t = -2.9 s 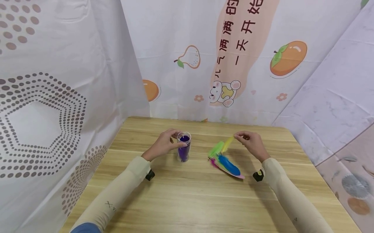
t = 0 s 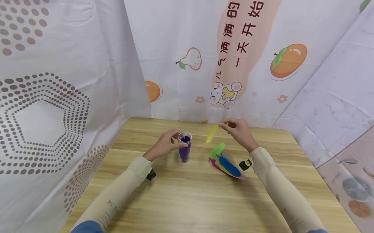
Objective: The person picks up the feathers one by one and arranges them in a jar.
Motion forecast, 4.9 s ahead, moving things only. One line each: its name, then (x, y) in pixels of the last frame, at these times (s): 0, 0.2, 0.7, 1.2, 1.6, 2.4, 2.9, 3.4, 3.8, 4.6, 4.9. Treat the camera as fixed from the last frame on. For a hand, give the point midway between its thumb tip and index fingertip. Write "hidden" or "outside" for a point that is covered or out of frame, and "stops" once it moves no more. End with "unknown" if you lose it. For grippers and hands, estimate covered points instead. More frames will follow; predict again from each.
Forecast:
yellow feather: (212, 133) (210, 132) (206, 128) (201, 125) (197, 123) (191, 128) (189, 135) (186, 140) (184, 143) (182, 149) (182, 153)
right hand: (219, 125) (217, 123) (213, 119) (208, 117) (205, 115) (197, 120) (194, 128) (188, 134) (186, 136) stops

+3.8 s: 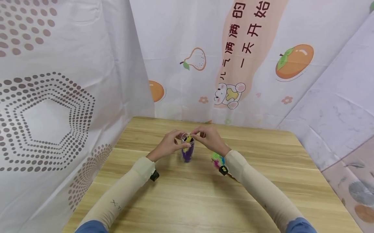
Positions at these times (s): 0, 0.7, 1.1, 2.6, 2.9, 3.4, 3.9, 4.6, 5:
yellow feather: (187, 143) (186, 150) (185, 153) stops
green feather: (216, 155) (216, 155) (216, 155) (216, 155) (216, 155) (216, 155) (223, 153) (228, 153) (234, 150)
right hand: (189, 136) (187, 138) (187, 138) (223, 143) (226, 144) (225, 146) (224, 148) (228, 149) (233, 142)

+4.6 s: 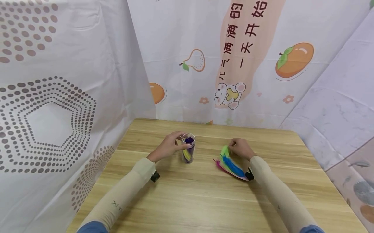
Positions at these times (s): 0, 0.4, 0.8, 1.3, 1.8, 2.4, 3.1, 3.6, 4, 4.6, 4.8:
green feather: (224, 151) (230, 148) (233, 147) (232, 143) (231, 139) (228, 137) (225, 135) (224, 135) (223, 133) (219, 131) (217, 130)
right hand: (229, 149) (234, 142) (237, 142) (240, 137) (240, 134) (238, 133) (236, 131) (235, 130) (233, 128) (231, 125) (230, 124)

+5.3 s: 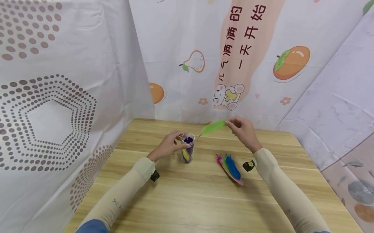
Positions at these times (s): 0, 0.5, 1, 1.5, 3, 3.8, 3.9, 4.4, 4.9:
green feather: (213, 127) (210, 127) (208, 125) (202, 128) (193, 133) (187, 143) (187, 145) (186, 148) (185, 150)
right hand: (226, 123) (222, 122) (221, 121) (213, 123) (200, 125) (191, 136) (190, 137) (186, 136) (185, 139)

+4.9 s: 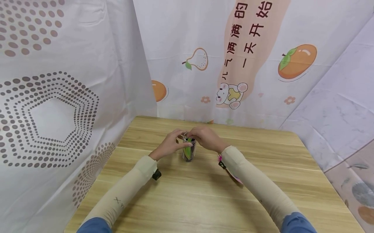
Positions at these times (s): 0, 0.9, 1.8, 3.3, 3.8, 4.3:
blue feather: (236, 168) (236, 168) (236, 168) (234, 165) (234, 162) (236, 160)
right hand: (187, 138) (210, 137) (234, 157) (237, 174) (240, 169) (242, 164)

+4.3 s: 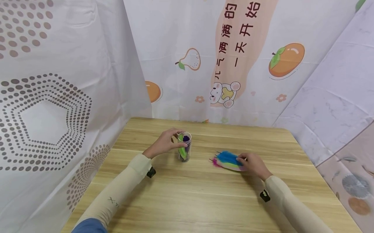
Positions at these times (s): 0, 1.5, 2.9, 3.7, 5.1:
blue feather: (230, 157) (232, 153) (230, 146) (228, 141) (223, 134)
right hand: (237, 161) (240, 152) (238, 144) (237, 139) (232, 133)

